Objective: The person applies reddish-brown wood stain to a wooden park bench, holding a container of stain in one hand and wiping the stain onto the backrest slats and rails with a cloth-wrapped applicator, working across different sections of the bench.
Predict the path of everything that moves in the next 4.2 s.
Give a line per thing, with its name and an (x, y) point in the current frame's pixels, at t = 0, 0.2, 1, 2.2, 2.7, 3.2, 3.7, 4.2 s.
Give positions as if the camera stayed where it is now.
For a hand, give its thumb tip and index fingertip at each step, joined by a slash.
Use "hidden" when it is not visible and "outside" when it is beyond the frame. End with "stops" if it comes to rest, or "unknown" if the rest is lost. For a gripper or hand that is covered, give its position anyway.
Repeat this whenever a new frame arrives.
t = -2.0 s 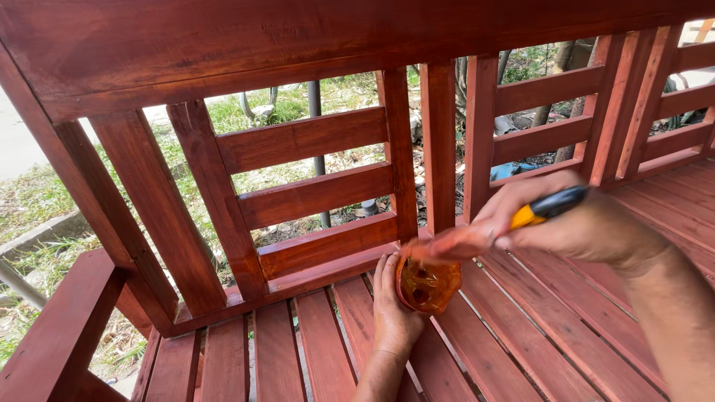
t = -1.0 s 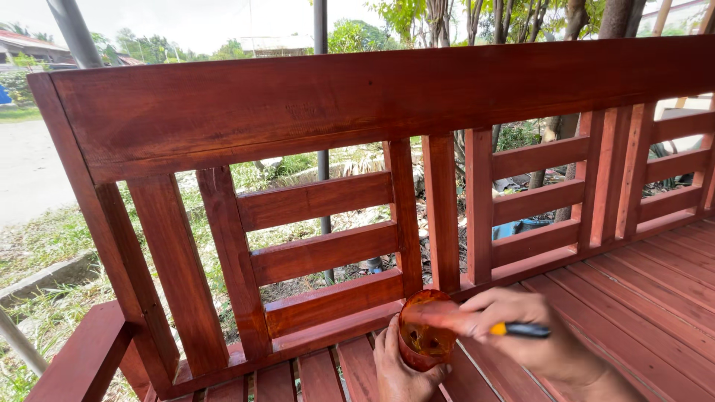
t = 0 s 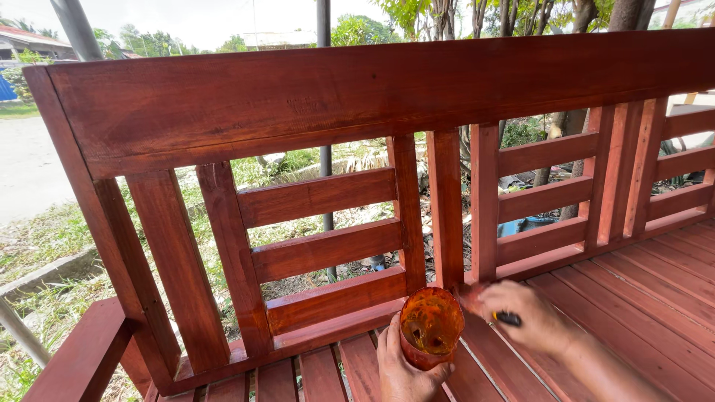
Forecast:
paintbrush with yellow and black handle: (487, 308) (479, 247) (482, 317) (473, 119) (467, 205) (476, 319) (461, 290) (467, 288)
orange plastic stain container: (430, 327) (429, 327) (426, 326) (428, 328) (429, 328) (420, 324) (405, 321) (408, 320)
left hand: (455, 366)/(398, 305) (456, 364)/(398, 303) (455, 361)/(396, 300) (459, 359)/(398, 297) (457, 364)/(401, 302) (452, 357)/(391, 304) (442, 345)/(377, 306) (443, 347)/(375, 304)
right hand: (491, 314)/(487, 314) (481, 253)/(470, 253) (494, 327)/(486, 329) (472, 126)/(468, 126) (470, 216)/(462, 220) (487, 332)/(477, 330) (448, 286)/(453, 283) (454, 285)/(462, 280)

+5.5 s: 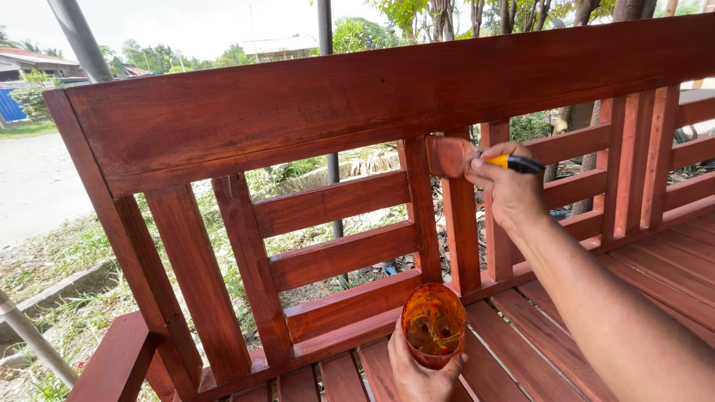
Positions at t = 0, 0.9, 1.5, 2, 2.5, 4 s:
paintbrush with yellow and black handle: (483, 160) (483, 188) (463, 277) (457, 263) (463, 247) (458, 281)
right hand: (476, 161)/(490, 153) (473, 192)/(483, 186) (457, 276)/(459, 272) (451, 278)/(448, 271) (460, 256)/(464, 257) (452, 291)/(451, 289)

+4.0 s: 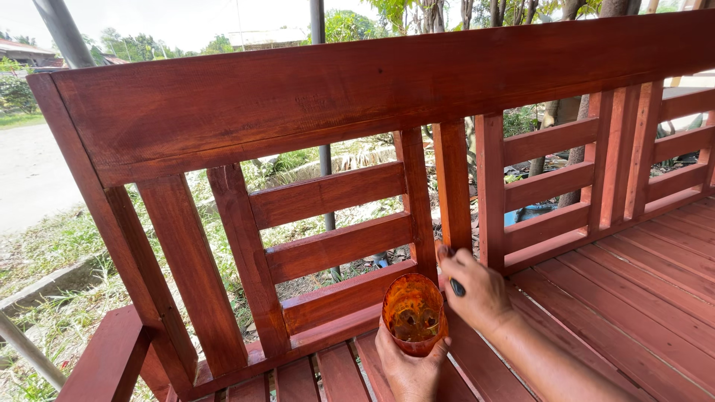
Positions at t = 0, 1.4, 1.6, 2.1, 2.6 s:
paintbrush with yellow and black handle: (450, 272) (519, 205) (517, 138) (519, 183) (517, 260)
orange plastic stain container: (413, 314) (439, 317) (456, 307) (472, 264) (467, 270)
left hand: (453, 335)/(383, 303) (474, 345)/(409, 291) (488, 335)/(416, 277) (507, 295)/(436, 249) (499, 301)/(429, 259)
right hand: (444, 282)/(444, 280) (514, 204)/(525, 198) (509, 136)/(523, 128) (510, 183)/(520, 176) (499, 262)/(504, 257)

